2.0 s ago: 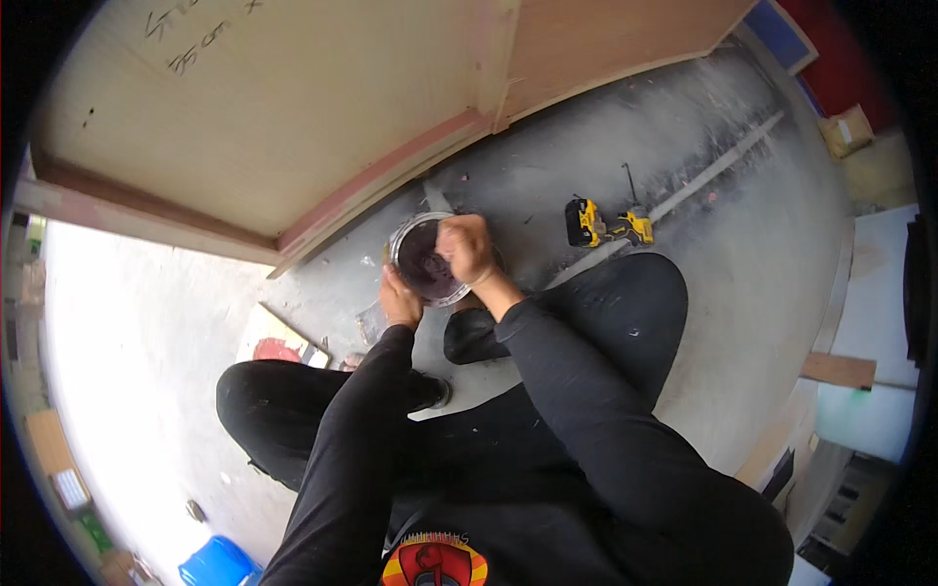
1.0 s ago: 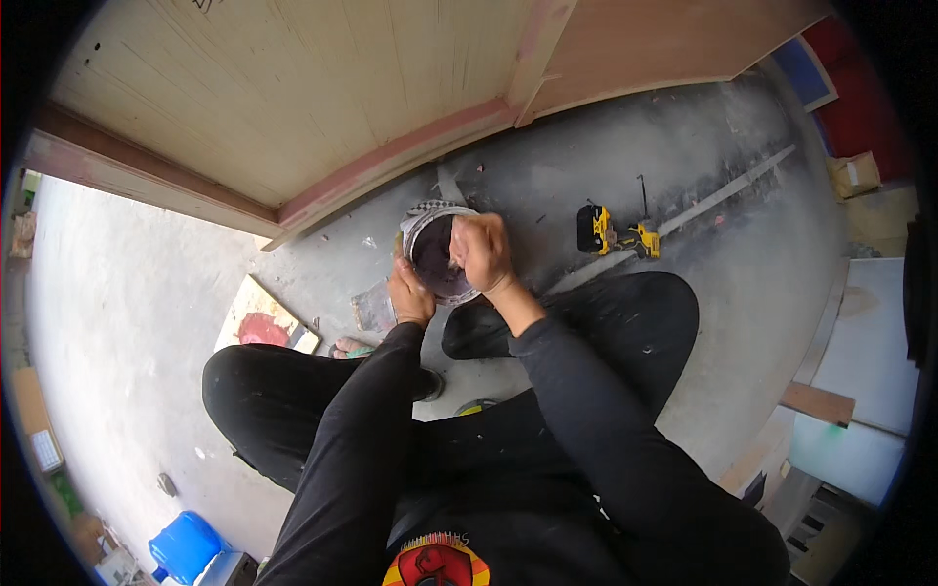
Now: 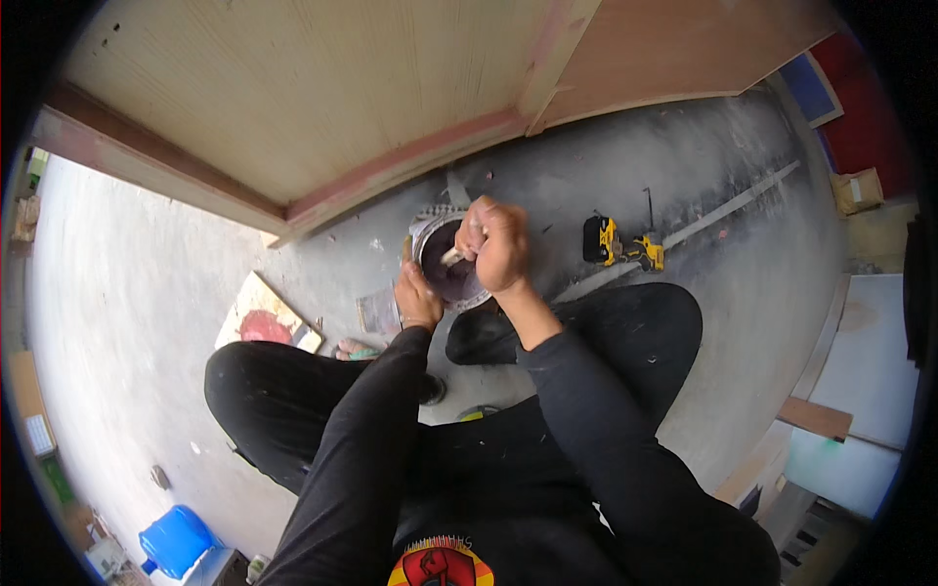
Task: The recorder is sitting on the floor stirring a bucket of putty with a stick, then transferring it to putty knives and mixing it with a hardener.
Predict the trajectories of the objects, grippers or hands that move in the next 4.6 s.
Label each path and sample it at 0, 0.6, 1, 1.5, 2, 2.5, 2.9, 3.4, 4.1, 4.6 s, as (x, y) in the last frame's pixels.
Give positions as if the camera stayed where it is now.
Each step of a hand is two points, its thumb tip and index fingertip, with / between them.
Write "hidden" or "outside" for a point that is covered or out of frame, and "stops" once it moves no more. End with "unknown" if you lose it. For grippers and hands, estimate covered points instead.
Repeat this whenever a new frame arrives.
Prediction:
round can of purple putty: (451, 259) (454, 255) (451, 261) (453, 259) (449, 261) (468, 256) (470, 258) (459, 256) (440, 243) (433, 279)
wooden stirring stick: (456, 253) (455, 260) (454, 265) (447, 268) (453, 273) (443, 268) (451, 260) (448, 269) (466, 262) (475, 283)
left hand: (409, 255)/(409, 239) (412, 258)/(408, 239) (417, 261)/(411, 238) (416, 262)/(415, 243) (417, 259)/(415, 239) (423, 255)/(421, 235) (425, 255)/(422, 235) (412, 255)/(416, 241) (360, 269)/(368, 259) (386, 257)/(408, 255)
right hand: (477, 212)/(477, 251) (453, 225)/(464, 259) (451, 217)/(463, 250) (452, 216)/(462, 255) (436, 234)/(451, 261) (429, 244)/(452, 265) (451, 219)/(474, 243) (443, 221)/(458, 253) (488, 214)/(481, 249) (494, 221)/(494, 265)

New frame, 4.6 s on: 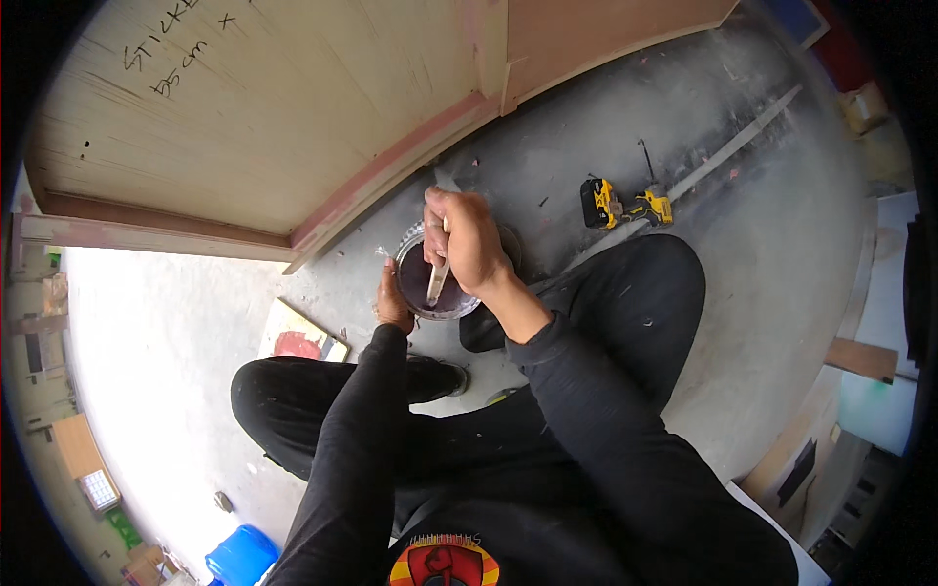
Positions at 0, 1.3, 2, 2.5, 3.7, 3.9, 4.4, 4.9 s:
round can of purple putty: (432, 272) (439, 272) (455, 264) (444, 262) (436, 253) (436, 251) (428, 241) (418, 241)
wooden stirring stick: (438, 272) (436, 285) (427, 280) (429, 286) (465, 280) (445, 279) (441, 280) (429, 281)
left hand: (382, 261)/(406, 255) (398, 265)/(413, 260) (407, 253)/(417, 248) (396, 250)/(415, 246) (381, 235)/(411, 232) (381, 237)/(411, 233) (374, 241)/(408, 236) (367, 253)/(399, 245)
right hand: (443, 210)/(456, 251) (413, 236)/(435, 265) (433, 238)/(458, 265) (422, 241)/(445, 273) (511, 300)/(510, 305) (469, 308)/(471, 306) (471, 310)/(467, 307) (455, 317)/(456, 310)

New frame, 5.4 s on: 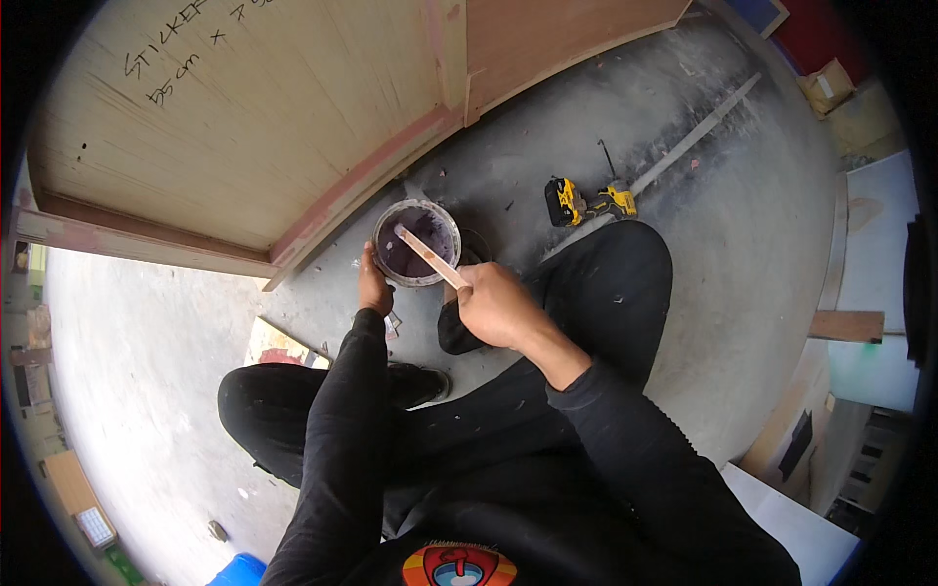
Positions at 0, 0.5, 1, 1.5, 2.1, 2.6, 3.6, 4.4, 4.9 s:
round can of purple putty: (416, 242) (439, 241) (439, 237) (427, 225) (446, 228) (454, 220) (434, 226) (437, 235) (433, 236)
wooden stirring stick: (434, 259) (444, 262) (443, 256) (452, 234) (456, 230) (464, 217) (456, 248) (442, 258) (406, 293)
left hand: (363, 243)/(382, 240) (397, 229)/(399, 221) (397, 226)/(400, 219) (384, 222)/(387, 217) (422, 210)/(416, 201) (442, 201)/(430, 191) (395, 222)/(396, 213) (390, 229)/(396, 220) (387, 227)/(395, 218)
right hand: (462, 292)/(462, 296) (463, 290)/(456, 296) (467, 297)/(462, 305) (496, 290)/(498, 269) (487, 260)/(491, 248) (490, 269)/(498, 266) (493, 285)/(494, 275) (462, 323)/(464, 317) (341, 459)/(352, 433)

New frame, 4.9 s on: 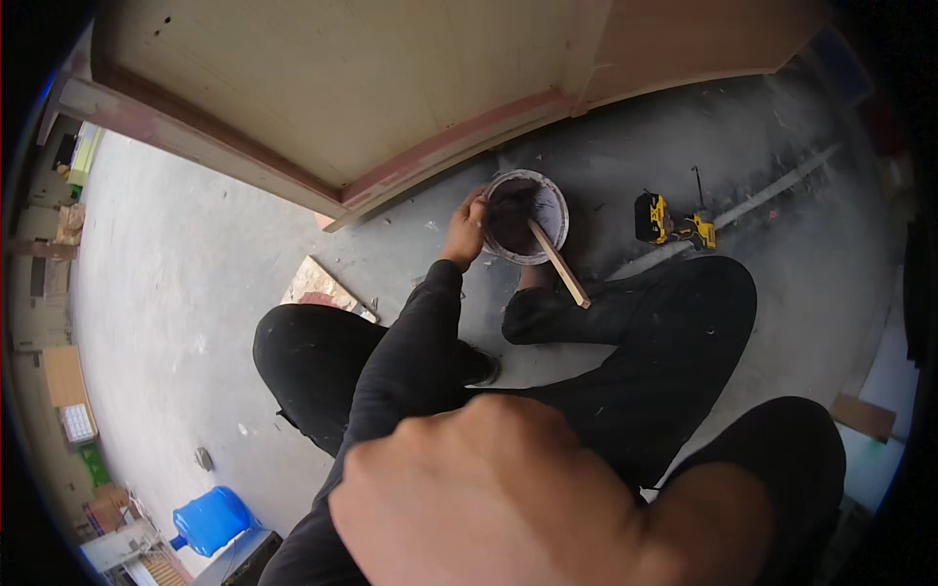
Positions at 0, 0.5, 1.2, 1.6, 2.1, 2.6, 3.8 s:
wooden stirring stick: (560, 265) (537, 247) (550, 220) (545, 266) (536, 247) (535, 239) (545, 253)
left hand: (480, 195)/(487, 189) (474, 206)/(488, 199) (492, 198)/(494, 209) (487, 201)/(491, 211) (482, 200)/(489, 213) (484, 198)/(487, 215) (506, 195)/(506, 201)
right hand: (429, 443)/(451, 413) (513, 299)/(545, 266) (571, 259)/(570, 255) (568, 276)/(571, 292) (560, 278)/(559, 271) (560, 253)/(561, 252) (568, 283)/(566, 276)

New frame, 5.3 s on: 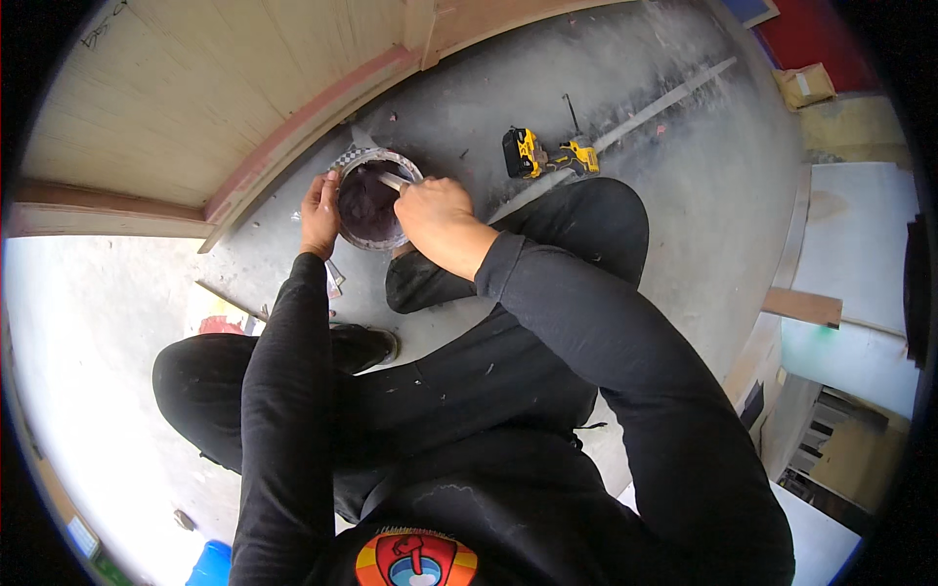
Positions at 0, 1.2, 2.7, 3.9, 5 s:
round can of purple putty: (375, 198) (357, 186) (357, 194) (374, 194) (379, 194)
wooden stirring stick: (394, 183) (385, 186) (374, 218) (386, 209) (387, 190)
left hand: (330, 172)/(343, 174) (307, 156)/(315, 159) (308, 160)/(319, 163) (327, 163)/(334, 167) (335, 169)/(342, 173)
right hand: (414, 220)/(419, 217) (384, 235)/(386, 231) (407, 247)/(400, 238) (410, 241)/(419, 229) (405, 230)/(412, 222)

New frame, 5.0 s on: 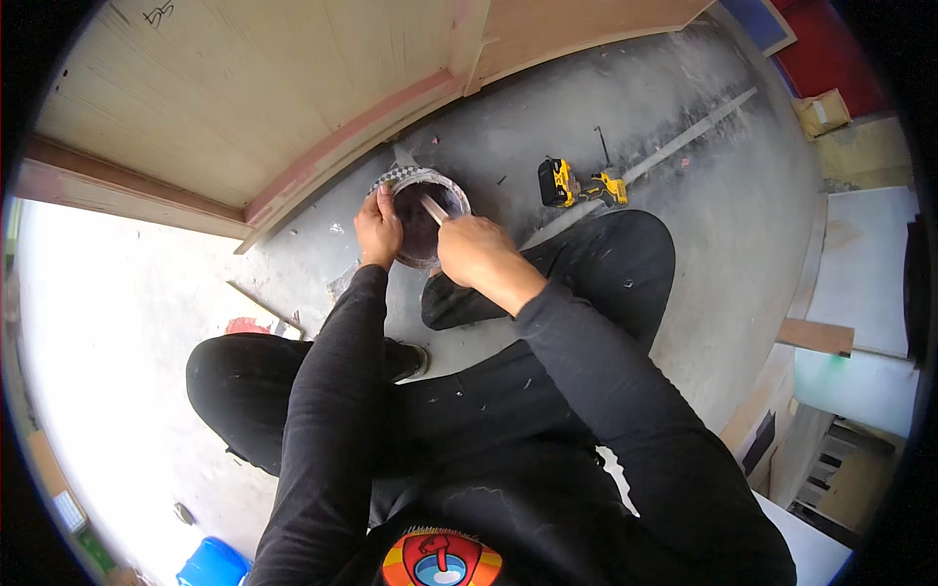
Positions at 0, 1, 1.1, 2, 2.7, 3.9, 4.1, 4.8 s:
wooden stirring stick: (435, 211) (426, 227) (436, 247) (440, 233) (451, 211) (446, 208) (443, 196) (442, 218)
left hand: (383, 186)/(388, 191) (377, 189)/(384, 188) (377, 189)/(383, 189) (388, 185)/(394, 186) (395, 180)/(403, 185) (378, 188)/(386, 188) (385, 187)/(392, 187) (404, 187)/(410, 182)
right hand: (451, 250)/(456, 243) (451, 256)/(449, 248) (464, 268)/(461, 267) (470, 255)/(471, 251) (470, 241)/(473, 238) (457, 242)/(464, 238) (465, 222)/(467, 221) (475, 234)/(470, 229)

